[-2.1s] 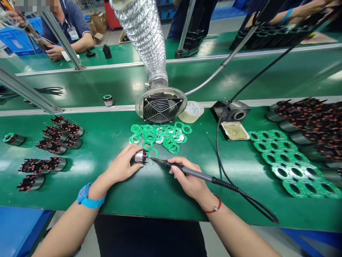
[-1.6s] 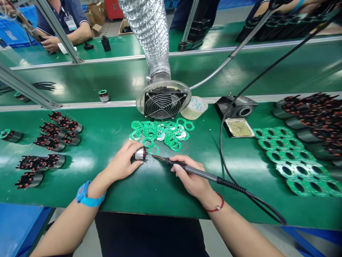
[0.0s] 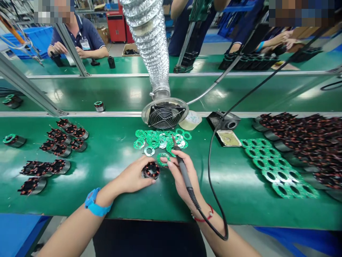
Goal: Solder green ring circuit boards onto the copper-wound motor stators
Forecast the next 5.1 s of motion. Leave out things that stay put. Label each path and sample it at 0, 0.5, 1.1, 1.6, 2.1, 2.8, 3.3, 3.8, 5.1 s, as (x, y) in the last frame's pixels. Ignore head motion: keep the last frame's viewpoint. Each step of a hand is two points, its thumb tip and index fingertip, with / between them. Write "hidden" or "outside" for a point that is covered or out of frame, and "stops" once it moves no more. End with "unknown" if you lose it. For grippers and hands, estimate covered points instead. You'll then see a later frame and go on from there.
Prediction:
soldering iron: (183, 170) (171, 178) (158, 168) (165, 173) (166, 173) (173, 176) (175, 179) (167, 175) (189, 173)
copper-wound motor stator: (151, 171) (149, 171) (148, 167) (152, 167) (154, 166) (158, 171) (158, 170) (155, 168) (152, 165)
green ring circuit board: (163, 159) (159, 172) (153, 163) (156, 166) (157, 165) (159, 169) (159, 169) (155, 166) (152, 163)
left hand: (154, 181)/(157, 163) (148, 180)/(154, 162) (143, 172)/(151, 162) (147, 170)/(152, 162) (147, 169)/(155, 160) (159, 173)/(162, 163) (158, 173)/(163, 162) (151, 175)/(154, 154) (145, 159)/(144, 161)
right hand: (168, 161)/(171, 152) (158, 178)/(159, 161) (154, 166)/(146, 153) (154, 169)/(153, 156) (155, 170)/(155, 157) (166, 171)/(164, 158) (166, 172)/(164, 161) (164, 174)/(155, 158) (174, 168)/(168, 165)

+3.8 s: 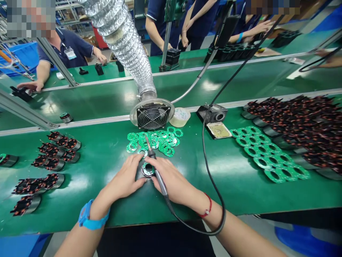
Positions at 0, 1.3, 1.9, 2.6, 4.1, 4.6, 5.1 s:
soldering iron: (159, 177) (178, 173) (161, 174) (157, 173) (178, 175) (157, 174) (159, 172)
left hand: (145, 179)/(146, 157) (138, 163)/(137, 165) (137, 163)/(137, 165) (138, 163)/(141, 167) (138, 162)/(137, 165) (137, 162)/(137, 161) (140, 165)/(140, 164)
right hand: (156, 176)/(145, 161) (164, 170)/(158, 167) (152, 169)/(145, 156) (147, 168)/(143, 155) (162, 171)/(157, 168) (151, 169)/(140, 157) (148, 169)/(145, 154)

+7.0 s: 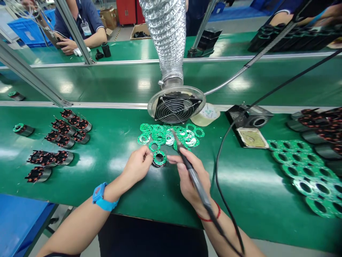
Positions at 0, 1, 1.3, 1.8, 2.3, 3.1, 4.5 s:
soldering iron: (193, 175) (197, 183) (194, 183) (190, 178) (169, 164) (171, 170) (214, 154)
left hand: (150, 155)/(149, 161) (150, 152)/(148, 156) (150, 153)/(148, 156) (150, 153)/(148, 156) (156, 174)/(154, 153) (156, 162)/(156, 148) (161, 162)/(163, 144)
right hand: (178, 163)/(177, 150) (179, 174)/(172, 167) (175, 174)/(169, 168) (173, 168)/(173, 154) (158, 163)/(157, 146) (159, 163)/(162, 150) (197, 144)/(199, 131)

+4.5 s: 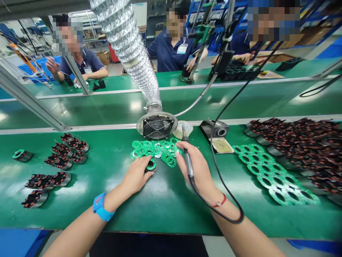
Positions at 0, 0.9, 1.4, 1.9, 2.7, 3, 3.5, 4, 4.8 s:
soldering iron: (188, 161) (208, 146) (200, 160) (191, 175) (163, 176) (181, 182) (194, 189) (194, 190) (192, 202)
copper-wound motor stator: (150, 166) (135, 115) (116, 123) stops
green ring circuit board: (151, 165) (134, 112) (115, 120) stops
copper-wound motor stator: (82, 146) (82, 146) (81, 150) (135, 175) (143, 174) (146, 178) (147, 172) stops
green ring circuit board: hidden hidden hidden (170, 163) (158, 169) stops
left hand: (152, 173)/(153, 157) (135, 121)/(128, 113) (92, 154)/(88, 151) (122, 178)/(129, 169) (142, 181)/(145, 171) (145, 183)/(151, 173) (149, 178)/(150, 165) stops
right hand: (176, 154)/(176, 144) (199, 142)/(198, 132) unknown

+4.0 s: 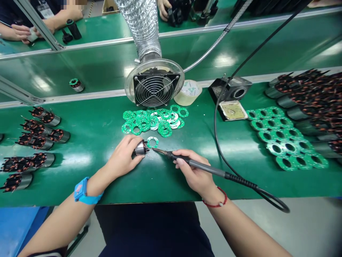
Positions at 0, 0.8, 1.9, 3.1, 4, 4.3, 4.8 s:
soldering iron: (194, 163) (192, 178) (187, 172) (166, 167) (162, 155) (151, 157) (158, 165)
copper-wound motor stator: (141, 148) (141, 148) (141, 148) (143, 155) (146, 153) (143, 151) (145, 154)
green ring circuit board: (152, 143) (152, 143) (152, 143) (152, 159) (154, 149) (146, 149) (147, 152)
left hand: (143, 154)/(144, 141) (142, 154)/(145, 142) (143, 154)/(143, 142) (141, 160)/(144, 160) (139, 157)/(146, 143) (141, 157)/(145, 144) (148, 159)/(151, 148)
right hand: (177, 158)/(173, 154) (174, 166)/(169, 163) (171, 161)/(167, 149) (149, 163)/(153, 146) (149, 155)/(147, 137) (143, 153)/(138, 141) (153, 158)/(146, 143)

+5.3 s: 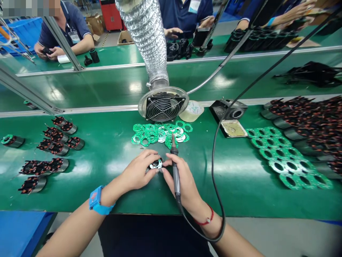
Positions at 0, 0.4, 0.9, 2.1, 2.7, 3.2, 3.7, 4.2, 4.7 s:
soldering iron: (176, 176) (173, 173) (163, 164) (191, 173) (165, 168) (168, 164) (160, 176) (176, 170) (185, 176)
copper-wound motor stator: (156, 165) (155, 163) (154, 158) (152, 161) (152, 159) (153, 156) (150, 161) stops
green ring circuit board: (156, 163) (155, 162) (154, 156) (152, 158) (153, 157) (154, 154) (150, 160) stops
left hand: (157, 168)/(162, 159) (160, 167)/(161, 157) (141, 162)/(143, 163) (143, 157)/(143, 159) (145, 155)/(144, 157) (142, 156)/(144, 160) (145, 156)/(146, 158) (143, 156)/(142, 158) (142, 156)/(141, 159)
right hand: (164, 168)/(165, 155) (164, 166)/(162, 155) (155, 163)/(150, 150) (174, 168)/(168, 164) (157, 163)/(150, 148) (158, 161)/(153, 147) (153, 168)/(144, 155) (161, 164)/(157, 152) (169, 169)/(163, 166)

